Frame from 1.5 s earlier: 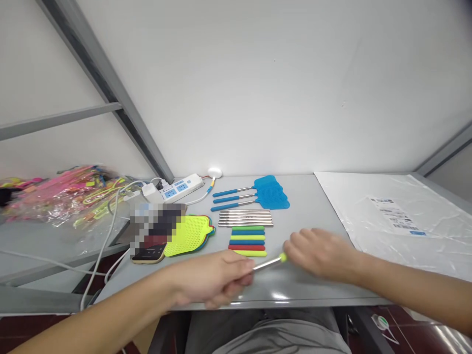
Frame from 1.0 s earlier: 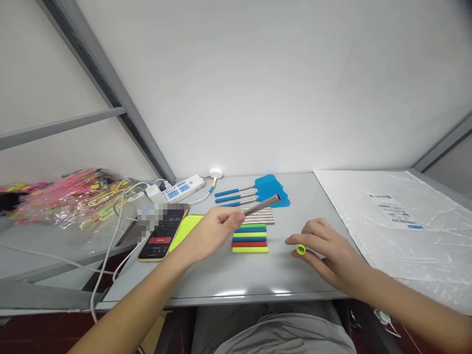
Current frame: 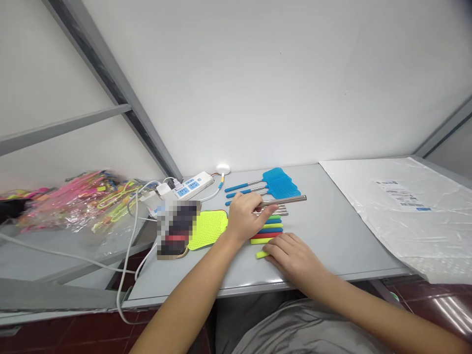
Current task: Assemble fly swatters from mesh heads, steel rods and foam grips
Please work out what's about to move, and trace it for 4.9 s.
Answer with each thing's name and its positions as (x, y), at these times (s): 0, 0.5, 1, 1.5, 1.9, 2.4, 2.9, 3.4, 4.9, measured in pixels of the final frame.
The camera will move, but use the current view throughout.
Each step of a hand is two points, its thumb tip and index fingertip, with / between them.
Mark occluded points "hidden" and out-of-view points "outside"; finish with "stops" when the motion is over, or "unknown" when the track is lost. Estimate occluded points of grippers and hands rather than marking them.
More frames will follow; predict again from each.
yellow foam grip: (265, 254) (263, 247) (268, 245) (275, 239) stops
steel rod: (281, 202) (273, 193) (281, 199) (295, 217) (308, 211) (310, 213) (299, 212) (261, 196) (252, 191)
left hand: (277, 205)/(259, 215) (267, 197)/(253, 209) (275, 204)/(261, 211) (288, 223)/(270, 222) (275, 205)/(271, 217) (282, 214)/(275, 227) (275, 208)/(267, 221) (287, 231)/(281, 226) (286, 227)/(272, 201)
right hand: (268, 256)/(264, 253) (270, 247)/(267, 249) (273, 248)/(271, 235) (314, 225)/(312, 226) (329, 226)/(320, 224) (329, 226)/(321, 225) (319, 227)/(311, 220) (280, 192)/(282, 199) (286, 179)/(279, 177)

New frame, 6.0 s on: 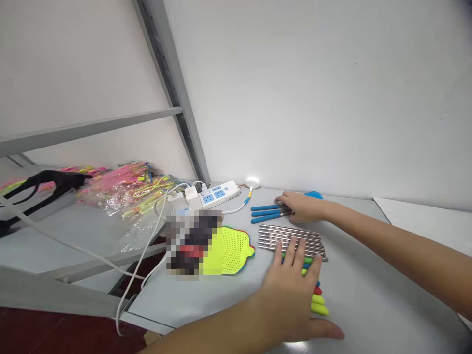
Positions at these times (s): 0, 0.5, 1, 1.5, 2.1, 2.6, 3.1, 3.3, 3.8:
bunch of blue fly swatters: (289, 208) (302, 206) (298, 204) (310, 198) (345, 192) (342, 194) (340, 194) (342, 194) (424, 201)
left hand: (351, 337)/(323, 256) (341, 301)/(316, 242) (338, 281)/(311, 228) (335, 278)/(315, 228) (330, 272)/(310, 228) (331, 273)/(310, 228) (329, 272)/(309, 228) (326, 269)/(309, 229) (312, 235)/(306, 210)
right hand: (291, 217)/(275, 204) (293, 203)/(293, 205) (290, 207)/(289, 207) (300, 199)/(303, 199) (335, 194)/(337, 188) (331, 194)/(334, 192) (329, 194)/(332, 192) (331, 194)/(336, 192) (410, 201)/(411, 201)

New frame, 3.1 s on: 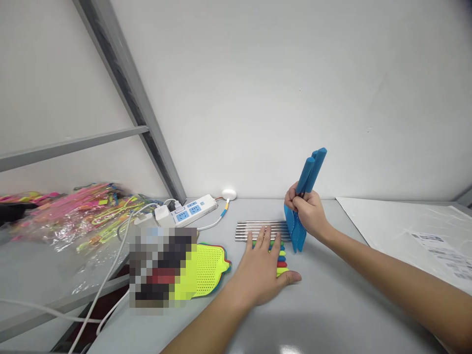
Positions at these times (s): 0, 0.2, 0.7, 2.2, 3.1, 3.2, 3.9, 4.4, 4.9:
bunch of blue fly swatters: (302, 201) (304, 201) (366, 200) (377, 243) (406, 268) stops
blue mesh swatter head: hidden hidden hidden (432, 233) (464, 327) (413, 307) (299, 272) (296, 273) (323, 277)
blue foam grip: hidden hidden hidden (344, 266) outside outside (331, 194) (328, 194) (373, 194)
left hand: (299, 276)/(282, 236) (297, 274)/(282, 236) (279, 242)/(275, 219) (267, 242)/(273, 244) (263, 312)/(258, 279) (267, 311)/(255, 271) (274, 305)/(254, 260) (278, 309)/(258, 262) (269, 316)/(253, 268)
right hand: (292, 202)/(293, 200) (294, 202)/(296, 200) (353, 202)/(352, 202) (369, 246)/(353, 244) outside outside (319, 220)/(306, 234) (314, 220)/(303, 235) (349, 222)/(333, 238)

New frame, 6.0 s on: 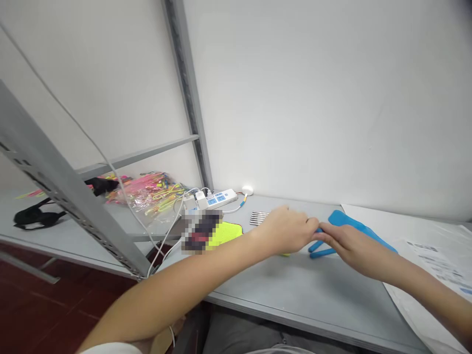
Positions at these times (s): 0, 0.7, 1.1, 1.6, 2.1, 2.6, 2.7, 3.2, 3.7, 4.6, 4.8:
blue mesh swatter head: (349, 242) (376, 247) (339, 251) (331, 261) (314, 270) (359, 252) (349, 254) (268, 247) (234, 222) (227, 244) (224, 240)
steel rod: hidden hidden (292, 263) (291, 265) (281, 273) (269, 283) (264, 280) (242, 265) (224, 252) (215, 269) (211, 267)
blue foam grip: (317, 231) (301, 260) (274, 264) (249, 262) (225, 259) (221, 272) (226, 272) (194, 285) (233, 301) (235, 313) (233, 312)
left hand: (320, 237)/(305, 229) (305, 262)/(287, 276) (278, 262)/(256, 276) (282, 263)/(268, 281) (292, 269)/(281, 276) (283, 269)/(270, 287) (287, 278)/(279, 292) (265, 265)/(253, 264) (238, 239)/(238, 241) (226, 252)/(225, 264) (218, 252)/(221, 264)
right hand: (319, 234)/(325, 246) (311, 262)/(320, 269) (329, 265)/(312, 248) (330, 272)/(311, 235) (313, 284)/(298, 241) (350, 255)/(346, 223) (338, 264)/(332, 226) (265, 263)/(250, 228) (248, 237)/(229, 232) (232, 259)/(224, 225) (228, 251)/(224, 221)

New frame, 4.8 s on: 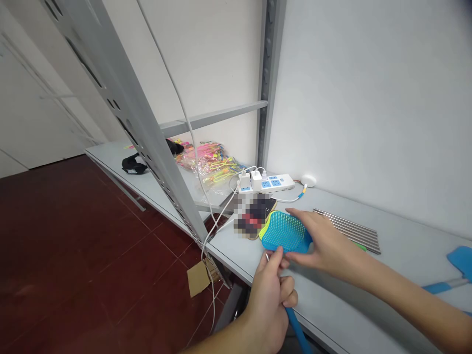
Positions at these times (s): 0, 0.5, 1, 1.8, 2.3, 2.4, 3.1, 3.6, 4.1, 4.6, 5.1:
blue mesh swatter head: (285, 234) (281, 227) (281, 229) (284, 224) stops
steel rod: (268, 260) (265, 272) (265, 271) (265, 260) (381, 311) (428, 342) hidden hidden hidden hidden (388, 300)
blue foam grip: (297, 329) (296, 320) (297, 319) (304, 285) outside outside (427, 330) (402, 303) (394, 315) outside (400, 312)
left hand: (279, 246)/(279, 260) (264, 243)/(264, 259) (267, 246)/(265, 260) (259, 235)/(263, 251) (363, 310)/(362, 289) (419, 351)/(419, 324) outside (401, 306)/(377, 298) (388, 313)/(367, 312) (431, 313)/(408, 300) (385, 306)/(363, 301)
right hand: (289, 248)/(287, 211) (279, 241)/(281, 210) (278, 248)/(280, 208) (302, 270)/(296, 247) outside outside outside (411, 312)/(424, 327) (411, 325)/(422, 336) outside (409, 322)/(431, 342)

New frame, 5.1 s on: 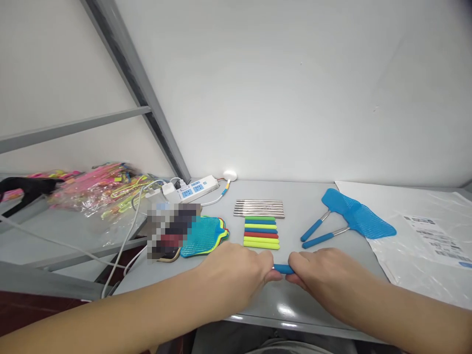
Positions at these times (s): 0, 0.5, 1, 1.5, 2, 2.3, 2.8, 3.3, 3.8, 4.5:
steel rod: (271, 267) (257, 243) (243, 219) (275, 195) (246, 177) (242, 174) (266, 190) (269, 195) (269, 196) (287, 222)
blue foam grip: (286, 269) (279, 278) (337, 219) (259, 255) (256, 251) (255, 250) (261, 255) (263, 250) stops
left hand: (269, 274)/(255, 280) (274, 281)/(240, 301) (229, 225)/(211, 248) (259, 208)/(257, 218) (243, 196)/(247, 207) (240, 193)/(244, 205) (259, 205)/(258, 215) (262, 208)/(260, 216) (262, 208)/(260, 215) (276, 229)/(271, 229)
right hand: (290, 275)/(303, 281) (286, 281)/(298, 286) (337, 225)/(337, 226) (265, 259)/(265, 253) (269, 253)/(267, 253) (267, 252)/(264, 251) (267, 257)/(267, 244) (270, 254)/(272, 251) (270, 255)/(271, 237) (313, 213)/(310, 219)

